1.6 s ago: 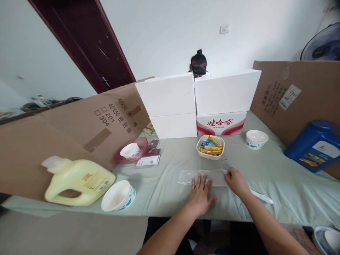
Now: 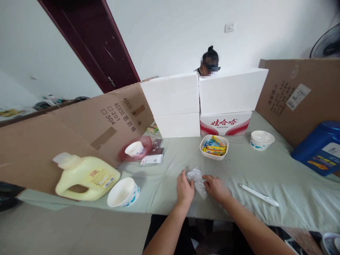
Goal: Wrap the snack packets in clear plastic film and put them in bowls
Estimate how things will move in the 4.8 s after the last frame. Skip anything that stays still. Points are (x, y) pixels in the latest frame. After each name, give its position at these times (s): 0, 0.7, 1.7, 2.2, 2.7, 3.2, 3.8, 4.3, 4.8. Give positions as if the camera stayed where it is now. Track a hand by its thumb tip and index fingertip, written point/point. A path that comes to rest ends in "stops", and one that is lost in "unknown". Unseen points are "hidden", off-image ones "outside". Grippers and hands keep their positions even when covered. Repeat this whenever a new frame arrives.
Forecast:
clear plastic film: (198, 182) (201, 183) (206, 186) (207, 190) (202, 186) (202, 182) (201, 188) (246, 134) hidden
left hand: (191, 180)/(188, 170) (204, 189)/(202, 178) (204, 187)/(202, 175) (202, 188)/(205, 187) (200, 183)/(197, 179) (204, 192)/(208, 182) (189, 186)/(184, 175) stops
right hand: (206, 182)/(202, 178) (217, 191)/(206, 185) (211, 182)/(210, 183) (210, 187)/(208, 181) (207, 186)/(205, 177) (202, 203)/(198, 188) (203, 201)/(200, 189) (250, 141)/(245, 139) unknown

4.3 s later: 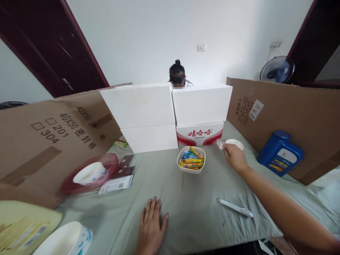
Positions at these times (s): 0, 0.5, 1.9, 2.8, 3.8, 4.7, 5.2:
clear plastic film: hidden hidden (173, 208) (193, 218) (192, 217) (180, 222) (192, 222)
white snack packets: (116, 184) (116, 184) (171, 209) (193, 219) (192, 218) (194, 221) (195, 221)
white utility knife: (235, 208) (235, 208) (237, 210) (221, 221) (204, 220) (244, 220) (244, 220)
left hand: (163, 215)/(160, 201) (163, 215)/(160, 201) (167, 213)/(167, 197) (191, 238)/(194, 223) (198, 241)/(197, 224) (167, 229)/(170, 224) (173, 229)/(177, 228)

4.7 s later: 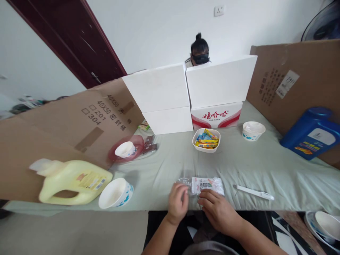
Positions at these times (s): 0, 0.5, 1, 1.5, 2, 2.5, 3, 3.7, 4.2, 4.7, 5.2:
clear plastic film: (195, 186) (205, 189) (205, 197) (206, 199) (201, 199) (212, 192) (209, 189) (198, 187) (197, 182) (202, 187) (204, 196)
white snack packets: (207, 186) (208, 188) (208, 188) (208, 188) (207, 187) (206, 187) (208, 186) (200, 169) (208, 136) (206, 138) (206, 138)
left hand: (185, 190)/(188, 187) (190, 191)/(193, 191) (195, 205)/(199, 207) (189, 207)/(191, 210) (193, 213)/(195, 213) (203, 201)/(212, 202) (203, 193)/(206, 179) (190, 174)/(196, 169) (199, 137)/(205, 133) (194, 184)/(197, 181) (177, 209)/(184, 206)
right hand: (207, 204)/(197, 201) (230, 197)/(223, 186) (220, 206)/(214, 208) (230, 202)/(228, 204) (218, 192)/(216, 195) (216, 183)/(211, 180) (223, 187)/(222, 185) (220, 194)/(217, 185) (220, 193)/(217, 185) (219, 196)/(217, 187) (233, 206)/(231, 209)

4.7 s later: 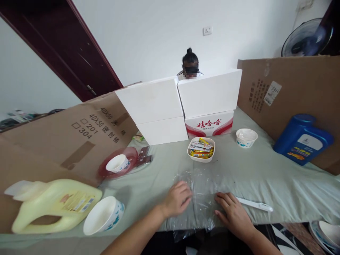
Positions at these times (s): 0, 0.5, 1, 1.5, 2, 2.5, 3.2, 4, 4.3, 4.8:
clear plastic film: (198, 201) (200, 211) (194, 193) (193, 193) (197, 193) (194, 192) (194, 192) (193, 193) (193, 187) (198, 186)
left hand: (190, 198)/(193, 195) (171, 230)/(180, 225) (170, 192)/(173, 192) (171, 191)/(171, 185) (197, 206)/(197, 187) (182, 197)/(179, 182) (173, 184)/(174, 179) (169, 212)/(174, 206) (169, 189)/(171, 189) (181, 187)/(182, 181)
right hand: (217, 211)/(214, 201) (232, 222)/(230, 225) (217, 189)/(216, 189) (215, 188)/(215, 180) (217, 182)/(216, 177) (205, 202)/(204, 183) (216, 181)/(212, 173) (219, 203)/(214, 205) (218, 184)/(216, 185) (216, 180)/(217, 181)

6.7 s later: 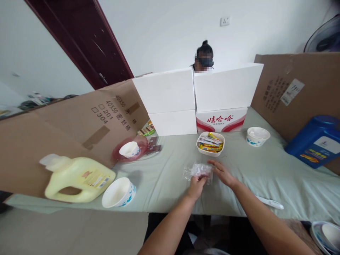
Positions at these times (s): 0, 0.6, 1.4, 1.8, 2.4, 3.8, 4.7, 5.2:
clear plastic film: (199, 172) (198, 175) (200, 176) (208, 178) (210, 179) (207, 178) (217, 168) hidden
left hand: (208, 175)/(209, 175) (190, 170)/(188, 167) (194, 175)/(197, 172) (215, 193)/(213, 184) (213, 198)/(214, 195) (204, 177)/(204, 174) (202, 177)/(202, 170) (206, 178)/(207, 179)
right hand: (213, 167)/(207, 162) (207, 176)/(203, 171) (208, 196)/(202, 179) (224, 179)/(218, 172) (225, 188)/(213, 182) (213, 180)/(208, 173) (222, 163)/(221, 164) (249, 135)/(253, 137)

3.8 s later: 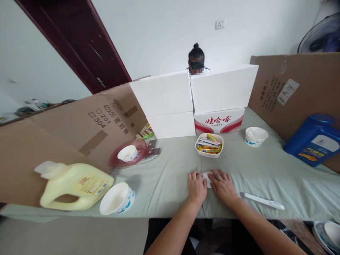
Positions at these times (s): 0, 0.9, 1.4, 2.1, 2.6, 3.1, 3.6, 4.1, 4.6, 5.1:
clear plastic film: (207, 180) (216, 170) hidden hidden hidden hidden hidden hidden hidden hidden
white utility knife: (263, 201) (263, 201) (263, 201) (263, 201) (263, 201) (263, 201) (263, 201) (263, 201) (258, 199) (255, 197)
white paper bowl with blue pattern: (117, 199) (117, 199) (117, 199) (117, 199) (117, 199) (120, 195) (196, 188) (246, 148) stops
dark red wrapped snack packets: (153, 152) (153, 152) (153, 152) (153, 152) (153, 152) (153, 152) (153, 152) (153, 152) (153, 152) (185, 163)
left hand: (204, 179)/(204, 176) (202, 179)/(201, 172) (205, 180)/(207, 181) (206, 183)/(208, 181) (192, 183)/(194, 178) (131, 196)/(132, 188) (194, 207)/(201, 212) (193, 204)/(196, 205) (156, 161)/(156, 153) (180, 157)/(181, 155)
right hand: (213, 182)/(208, 175) (221, 164)/(220, 165) (247, 135)/(251, 137) (251, 134)/(255, 133) (224, 164)/(222, 160) (213, 196)/(208, 195) (203, 208)/(198, 205) (246, 153)/(245, 154) (240, 165)/(238, 159) (256, 202)/(253, 192)

